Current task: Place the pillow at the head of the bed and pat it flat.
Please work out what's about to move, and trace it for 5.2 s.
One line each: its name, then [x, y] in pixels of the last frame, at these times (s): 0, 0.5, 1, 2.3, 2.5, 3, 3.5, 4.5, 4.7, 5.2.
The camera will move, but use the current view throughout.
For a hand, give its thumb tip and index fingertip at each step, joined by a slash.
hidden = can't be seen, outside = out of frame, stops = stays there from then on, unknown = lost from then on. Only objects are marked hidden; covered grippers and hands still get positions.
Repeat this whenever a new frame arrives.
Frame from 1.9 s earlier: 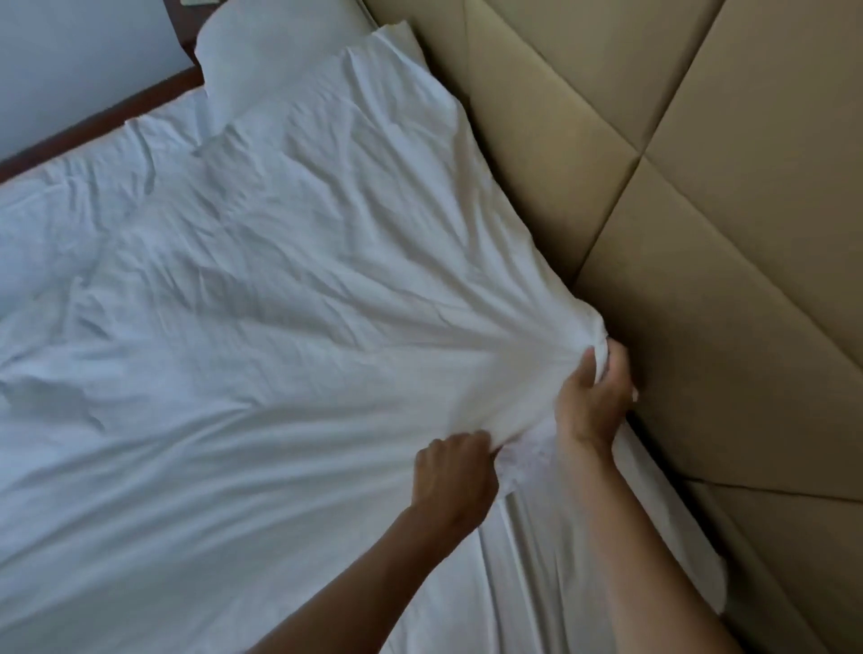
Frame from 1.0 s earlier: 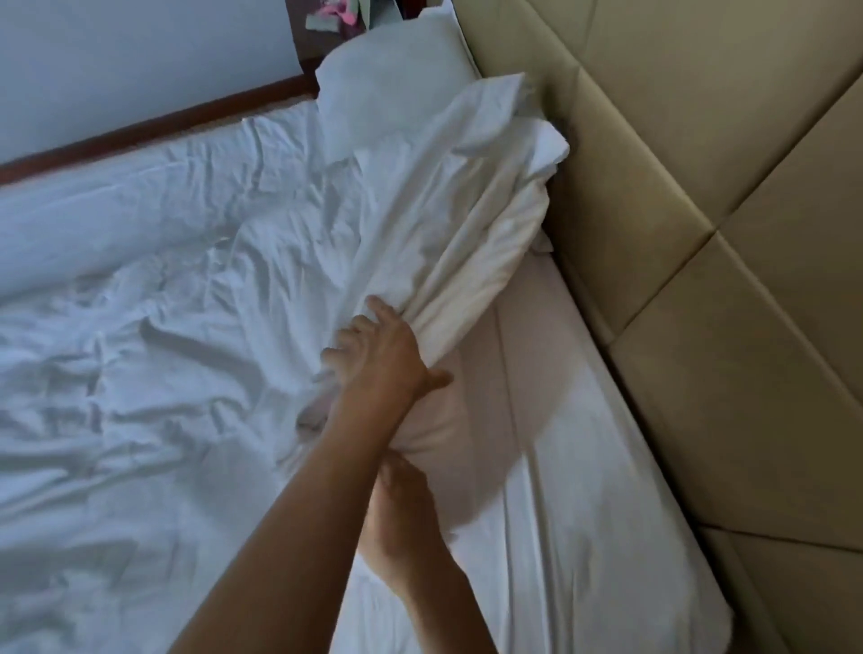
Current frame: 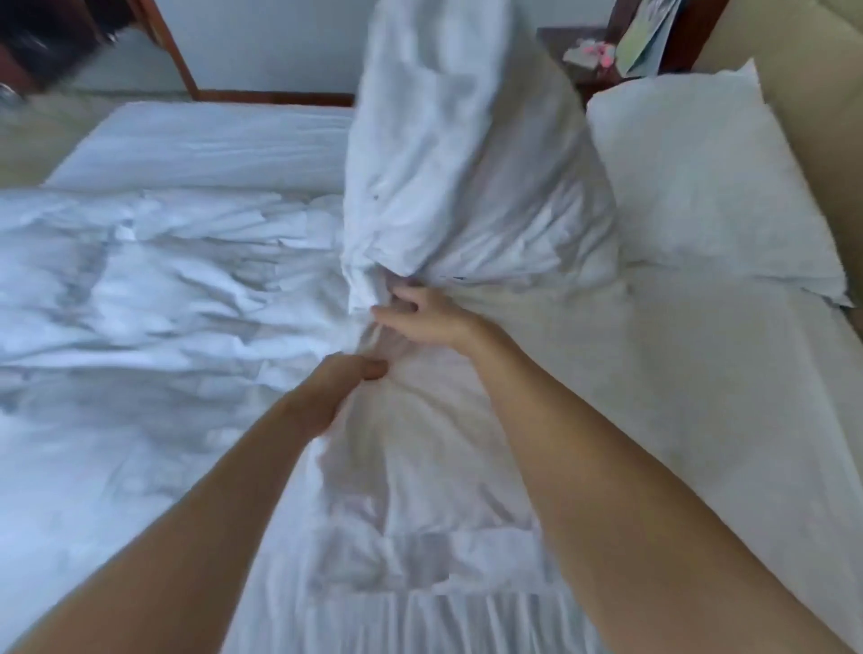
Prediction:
white duvet: [324, 310] [371, 335] [373, 335] [448, 346] stops
left hand: [387, 375]/[386, 373] [366, 385]/[356, 388] [335, 430]/[317, 462] [446, 331]/[426, 289] [449, 340]/[421, 296] [428, 214]/[362, 183] [435, 219]/[390, 171] [459, 273]/[455, 213] [458, 259]/[446, 228] [435, 332]/[413, 303]
right hand: [370, 310]/[379, 299] [483, 394]/[532, 354] [475, 470]/[526, 408] [520, 351]/[537, 299] [512, 370]/[529, 303] [473, 247]/[514, 192] [493, 261]/[533, 203] [481, 268]/[512, 210] [480, 262]/[514, 222] [512, 335]/[536, 310]

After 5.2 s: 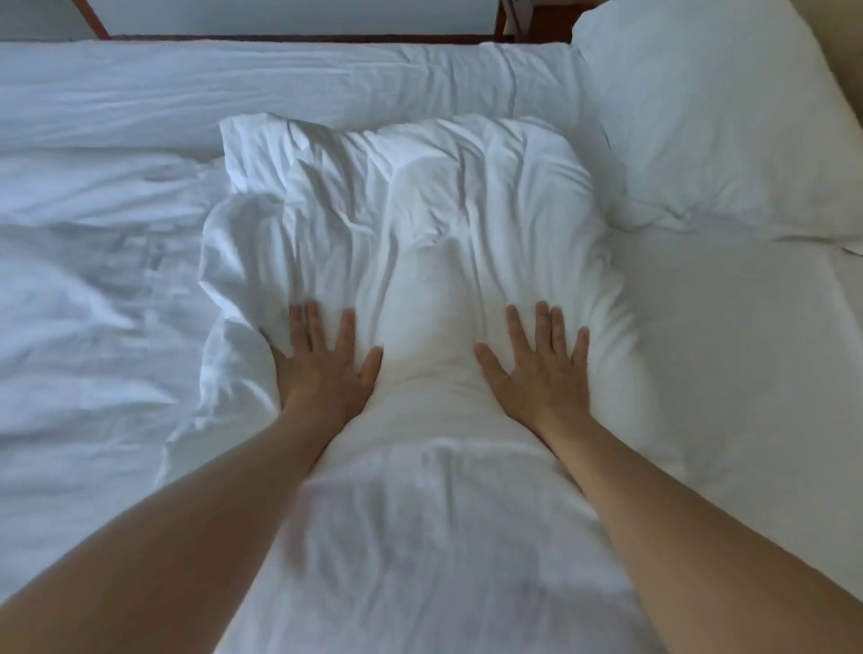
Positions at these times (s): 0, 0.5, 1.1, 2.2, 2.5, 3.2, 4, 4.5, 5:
white duvet: [405, 351] [405, 351] [405, 351] [405, 351] [405, 351] outside outside outside outside
left hand: [375, 346]/[346, 304] [334, 533]/[295, 476] [352, 511]/[306, 458] outside outside outside outside outside outside
right hand: [481, 346]/[515, 305] [487, 507]/[527, 437] [461, 491]/[502, 419] outside outside outside outside outside outside

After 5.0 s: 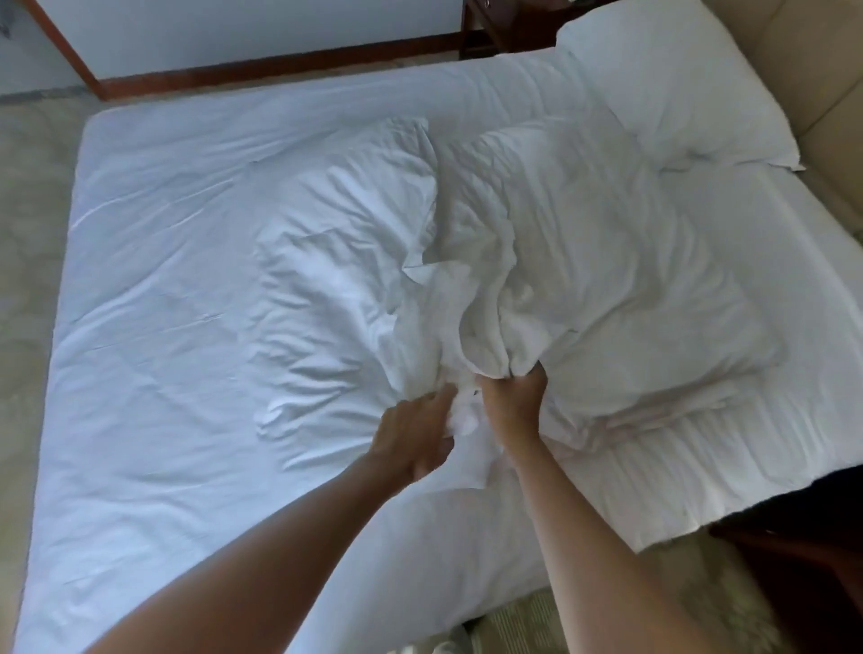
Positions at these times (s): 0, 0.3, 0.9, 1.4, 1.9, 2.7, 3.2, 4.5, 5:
white duvet: [485, 290] [473, 299] [477, 293] [501, 276] [459, 244] [473, 294] stops
left hand: [445, 429]/[449, 392] [409, 408]/[404, 354] [442, 461]/[445, 410] [445, 331]/[434, 287] [415, 302]/[391, 252] [382, 243]/[355, 205] [388, 228]/[360, 189] [389, 293]/[364, 275] [428, 395]/[399, 372]
right hand: [484, 365]/[488, 357] [541, 418]/[571, 426] [474, 425]/[513, 366] [453, 272]/[472, 246] [397, 235]/[408, 214] [414, 169]/[454, 168] [458, 200]/[469, 181] [400, 280]/[417, 254] [448, 359]/[459, 326]

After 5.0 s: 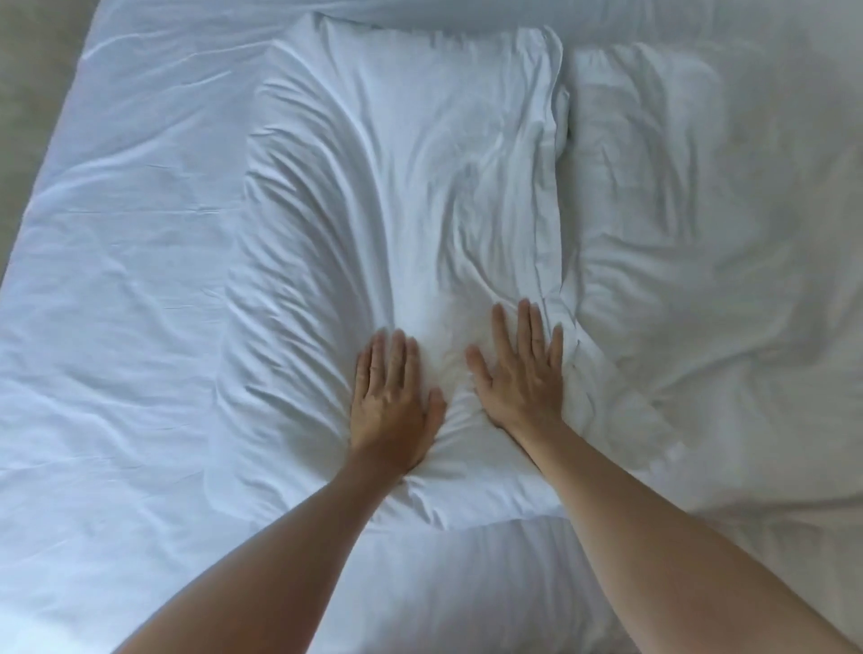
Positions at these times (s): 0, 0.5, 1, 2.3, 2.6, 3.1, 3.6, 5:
white duvet: [539, 276] [539, 276] [523, 262] [756, 208] [722, 212] [693, 220] [664, 231] [675, 234]
left hand: [433, 392]/[405, 349] [353, 404]/[282, 349] [296, 386]/[218, 366] outside outside outside outside/[832, 319] [794, 369]/[664, 378]
right hand: [474, 351]/[502, 310] [496, 389]/[529, 357] [488, 388]/[522, 356] outside outside outside outside outside

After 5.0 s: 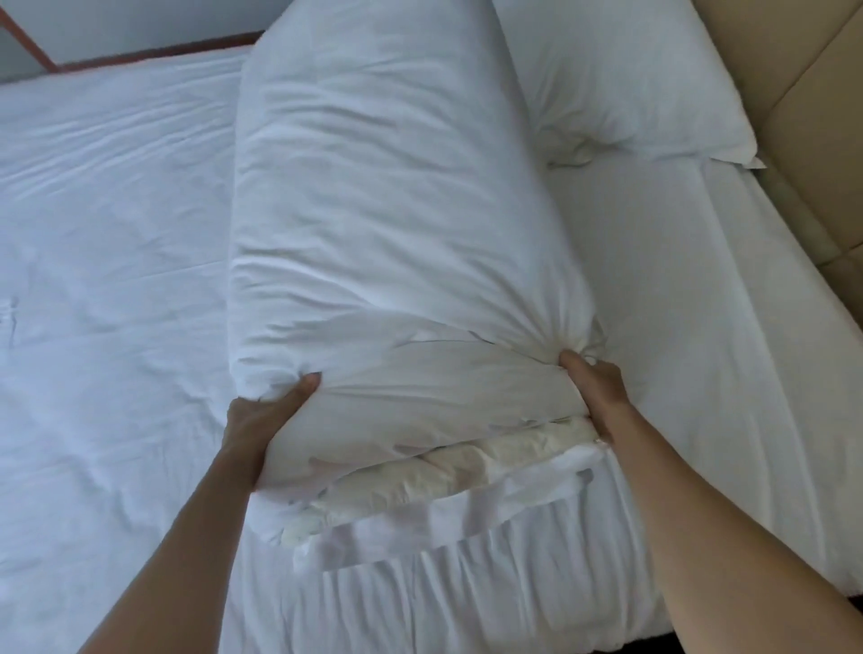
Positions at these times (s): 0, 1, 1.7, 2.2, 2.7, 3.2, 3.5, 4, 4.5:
white duvet: [405, 256] [702, 268] [715, 284] [682, 301] stops
white pillow: [620, 74] [620, 74] [620, 74] [620, 74] [620, 74] [620, 74] [620, 74] [620, 74] [621, 46]
left hand: [320, 370]/[275, 399] outside/[816, 386] outside/[775, 416] [832, 370]/[851, 247] [814, 363]/[801, 269] [771, 203]/[816, 87] [738, 215]/[757, 146] [689, 108]/[646, 78] [575, 132]/[530, 126]
right hand: [559, 356]/[558, 373] outside outside outside outside [836, 121]/outside [754, 157]/[818, 115] [725, 100]/[771, 94] [698, 83]/[744, 99]

